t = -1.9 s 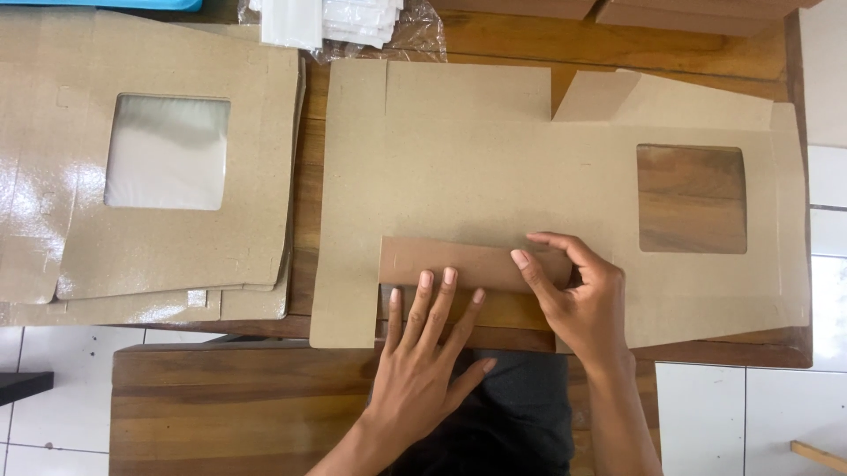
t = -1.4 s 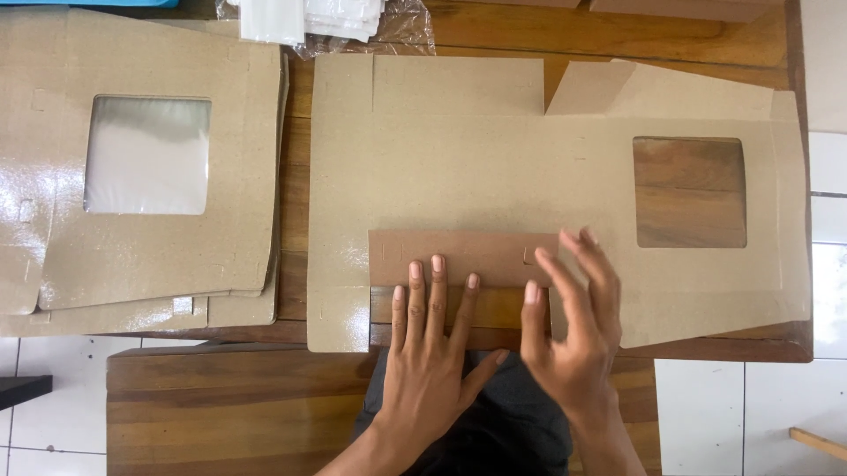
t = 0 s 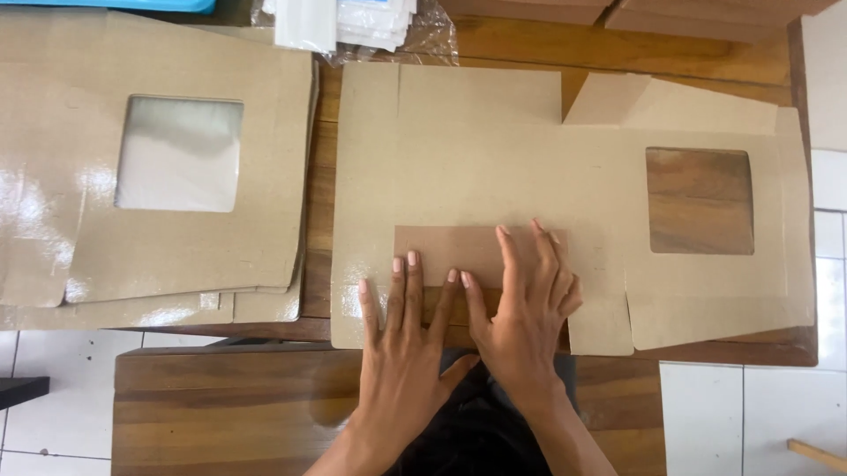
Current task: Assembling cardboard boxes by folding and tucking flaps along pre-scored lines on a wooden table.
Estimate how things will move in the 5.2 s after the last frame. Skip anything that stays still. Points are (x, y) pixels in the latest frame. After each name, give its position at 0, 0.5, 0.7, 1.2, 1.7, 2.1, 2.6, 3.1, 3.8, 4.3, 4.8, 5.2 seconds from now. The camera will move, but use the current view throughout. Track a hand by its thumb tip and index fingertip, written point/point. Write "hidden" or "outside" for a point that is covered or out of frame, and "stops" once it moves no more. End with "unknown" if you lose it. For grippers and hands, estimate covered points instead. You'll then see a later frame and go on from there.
left hand: (478, 359)/(454, 271) (494, 352)/(459, 269) (473, 291)/(455, 274) (521, 274)/(492, 266) (440, 274)/(420, 275) (408, 275)/(392, 278) (407, 274)/(393, 283) (405, 273)/(396, 276) (471, 282)/(450, 266) (465, 273)/(458, 264) (410, 261)/(413, 236) (429, 149)/(433, 90)
right hand: (465, 276)/(501, 232) (554, 280)/(579, 241) (553, 278)/(572, 244) (550, 278)/(585, 228) (553, 277)/(588, 228) (552, 279)/(584, 229) (449, 280)/(516, 217) (492, 270)/(536, 220) (555, 278)/(582, 232) (553, 278)/(583, 234) (546, 254)/(561, 201) (505, 128)/(500, 58)

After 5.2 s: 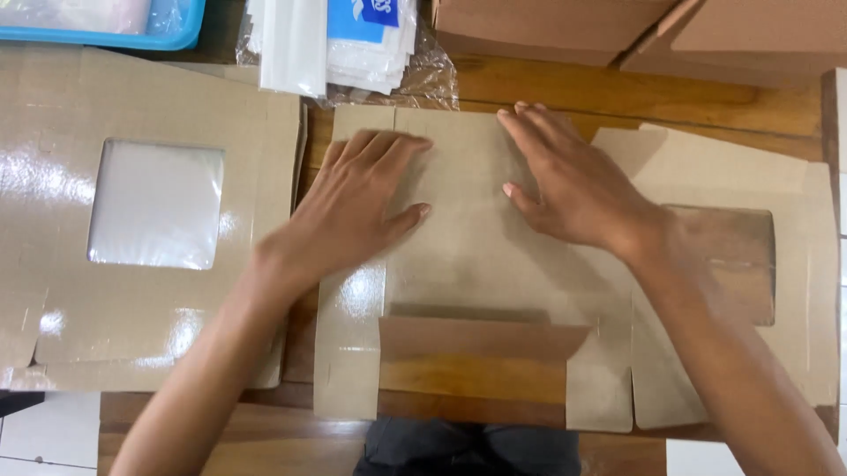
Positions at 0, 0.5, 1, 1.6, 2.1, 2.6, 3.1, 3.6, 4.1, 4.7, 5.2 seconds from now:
left hand: (423, 212)/(429, 149) (419, 201)/(445, 94) (402, 213)/(444, 150) (462, 239)/(448, 201) (446, 239)/(448, 198) (465, 228)/(457, 183) (508, 228)/(503, 191) (439, 233)/(440, 181) (454, 243)/(434, 182) (454, 238)/(440, 178) (501, 178)/(513, 183)
right hand: (507, 188)/(504, 112) (498, 183)/(504, 113) (491, 189)/(503, 166) (486, 239)/(478, 196) (484, 219)/(493, 152) (535, 223)/(552, 168) (527, 227)/(547, 170) (530, 228)/(541, 175) (452, 171)/(479, 182) (536, 179)/(553, 204) (541, 185)/(555, 205)

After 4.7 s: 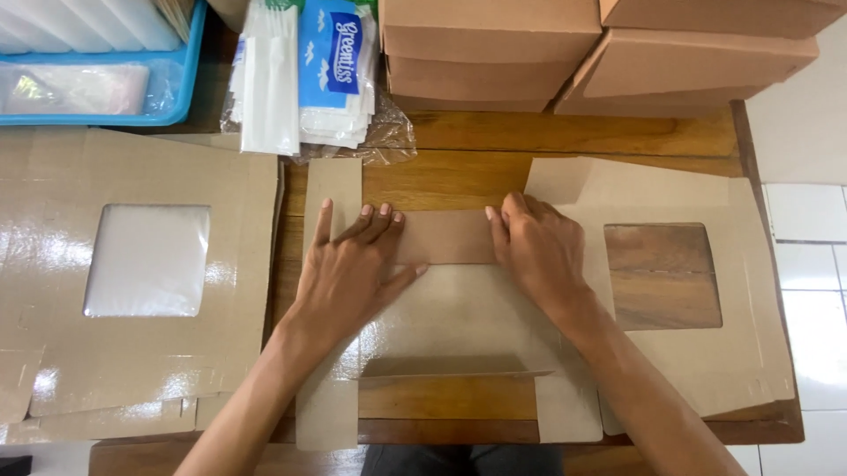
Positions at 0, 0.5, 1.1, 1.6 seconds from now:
left hand: (422, 269)/(406, 217) (463, 213)/(474, 217) (388, 216)/(385, 223) (403, 263)/(391, 216)
right hand: (493, 212)/(510, 233) (499, 217)/(513, 233) (498, 213)/(509, 234) (516, 247)/(518, 254)

